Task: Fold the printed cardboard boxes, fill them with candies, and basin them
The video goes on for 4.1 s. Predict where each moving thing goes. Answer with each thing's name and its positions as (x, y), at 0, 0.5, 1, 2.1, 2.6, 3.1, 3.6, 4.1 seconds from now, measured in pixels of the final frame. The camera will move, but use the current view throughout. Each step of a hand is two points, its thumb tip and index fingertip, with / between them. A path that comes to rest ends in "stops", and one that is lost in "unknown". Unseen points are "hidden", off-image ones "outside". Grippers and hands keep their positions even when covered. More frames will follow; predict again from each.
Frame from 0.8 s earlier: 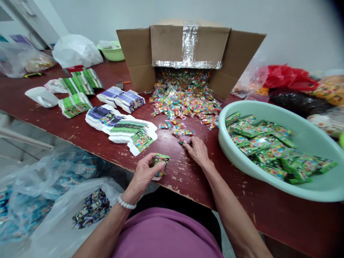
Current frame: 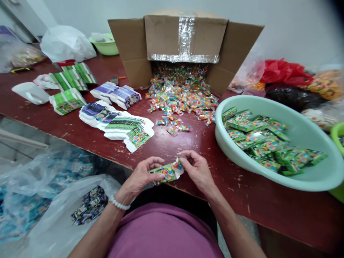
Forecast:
green printed candy box: (138, 138) (138, 138) (138, 138) (138, 138) (137, 139) (168, 168) (173, 169) (171, 178)
left hand: (167, 175)/(164, 164) (169, 167)/(171, 163) (168, 160)/(173, 166) (161, 151)/(167, 152) (134, 145)/(127, 139) (162, 181)/(172, 174) (179, 185)/(179, 181) (175, 168)/(176, 189)
right hand: (180, 158)/(179, 156) (175, 165)/(170, 167) (171, 165)/(170, 165) (166, 178)/(164, 157) (218, 143)/(267, 116) (170, 155)/(172, 148) (172, 164)/(175, 145) (175, 172)/(174, 167)

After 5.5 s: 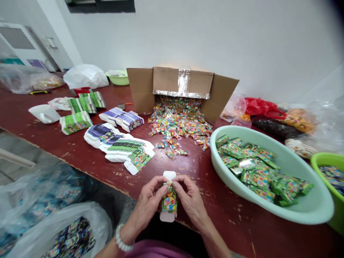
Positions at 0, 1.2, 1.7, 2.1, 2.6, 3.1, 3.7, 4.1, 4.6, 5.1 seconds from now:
green printed candy box: (169, 199) (165, 198) (163, 188) (152, 184) (158, 181) (163, 189) (166, 192) (159, 191) (152, 191) (161, 197)
small colorful candy packet: (182, 153) (182, 153) (182, 153) (188, 158) (180, 179) (180, 185) (184, 182) hidden hidden hidden
small orange candy packet: hidden hidden hidden (177, 157) (177, 157) (177, 157) (177, 157) (177, 157) (178, 160) (176, 184)
left hand: (170, 186)/(170, 183) (165, 179)/(177, 190) (167, 181)/(168, 180) (156, 180)/(151, 167) (157, 179)/(152, 174) (164, 189)/(159, 181) (169, 193)/(171, 184) (162, 191)/(162, 183) (158, 191)/(158, 181) (167, 200)/(168, 188)
right hand: (173, 182)/(172, 184) (171, 183)/(171, 187) (185, 155)/(183, 153) (185, 161)/(187, 160) (185, 180)/(187, 176) (183, 185)/(182, 181) (189, 179)/(190, 179) (193, 165)/(189, 160) (180, 160)/(182, 162) (179, 179)/(177, 178)

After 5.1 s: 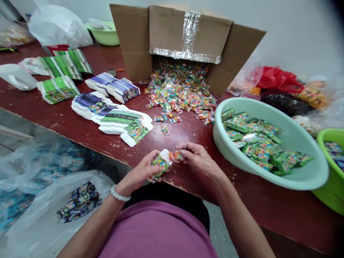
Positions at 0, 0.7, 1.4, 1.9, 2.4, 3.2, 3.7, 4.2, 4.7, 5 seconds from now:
green printed candy box: (137, 130) (137, 130) (137, 130) (137, 130) (137, 131) (137, 132) (145, 158) (151, 164) (154, 158) (156, 163)
left hand: (166, 170)/(167, 159) (161, 153)/(165, 158) (163, 151)/(171, 152) (159, 153)/(163, 149) (135, 137)/(125, 129) (136, 139)/(127, 130) (151, 168)/(152, 172) unknown
right hand: (178, 151)/(176, 150) (165, 159)/(166, 152) (162, 160)/(163, 162) (151, 181)/(155, 155) (215, 139)/(270, 112) (144, 131)/(147, 129) (156, 154)/(154, 156) (156, 175)/(154, 160) (160, 155)/(157, 157) (161, 153)/(165, 145)

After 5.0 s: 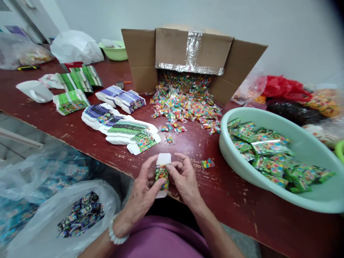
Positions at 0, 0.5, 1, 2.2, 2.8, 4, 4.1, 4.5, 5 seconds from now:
green printed candy box: (162, 177) (165, 180) (163, 187) (160, 189) (156, 186) (153, 170) (157, 173) (158, 172) (171, 188)
small colorful candy packet: (169, 139) (169, 139) (169, 139) (169, 139) (169, 139) (166, 166) (169, 164) (173, 172) hidden
left hand: (164, 178)/(158, 158) (164, 176)/(165, 164) (162, 176)/(166, 172) (162, 172)/(171, 169) (162, 168)/(169, 165) (153, 163)/(146, 156) (155, 166)/(148, 160) (154, 169)/(145, 165) (177, 189)/(179, 179)
right hand: (167, 166)/(171, 157) (169, 168)/(169, 168) (167, 172)/(168, 174) (165, 174)/(167, 177) (163, 175)/(163, 180) (172, 165)/(168, 164) (175, 166)/(171, 165) (180, 172)/(175, 171) (176, 167)/(173, 168)

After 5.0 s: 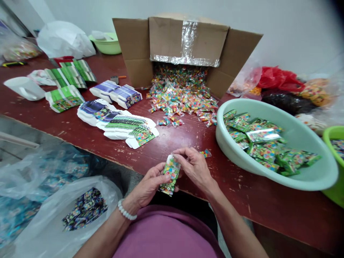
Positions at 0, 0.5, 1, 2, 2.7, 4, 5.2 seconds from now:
green printed candy box: (170, 176) (164, 176) (164, 181) (161, 178) hidden hidden hidden
green printed candy box: (142, 135) (142, 135) (142, 135) (142, 135) (143, 136) (154, 149) (162, 170)
left hand: (175, 177)/(177, 168) (167, 161)/(171, 163) (163, 158)/(177, 166) (162, 161)/(169, 158) (142, 144)/(137, 135) unknown
right hand: (174, 158)/(171, 158) (172, 166)/(168, 159) (172, 169)/(166, 169) (159, 185)/(160, 166) (210, 136)/(242, 110) (162, 136)/(163, 136) (170, 171)/(168, 167)

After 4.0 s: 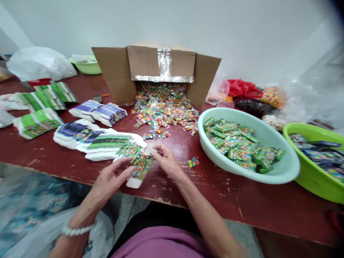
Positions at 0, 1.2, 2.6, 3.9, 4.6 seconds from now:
green printed candy box: (141, 166) (148, 189) (155, 191) (150, 193) (147, 192)
right hand: (149, 152)/(150, 152) (158, 189)/(155, 185) (159, 172)/(161, 177) (155, 180)/(156, 181) (155, 179)/(153, 180)

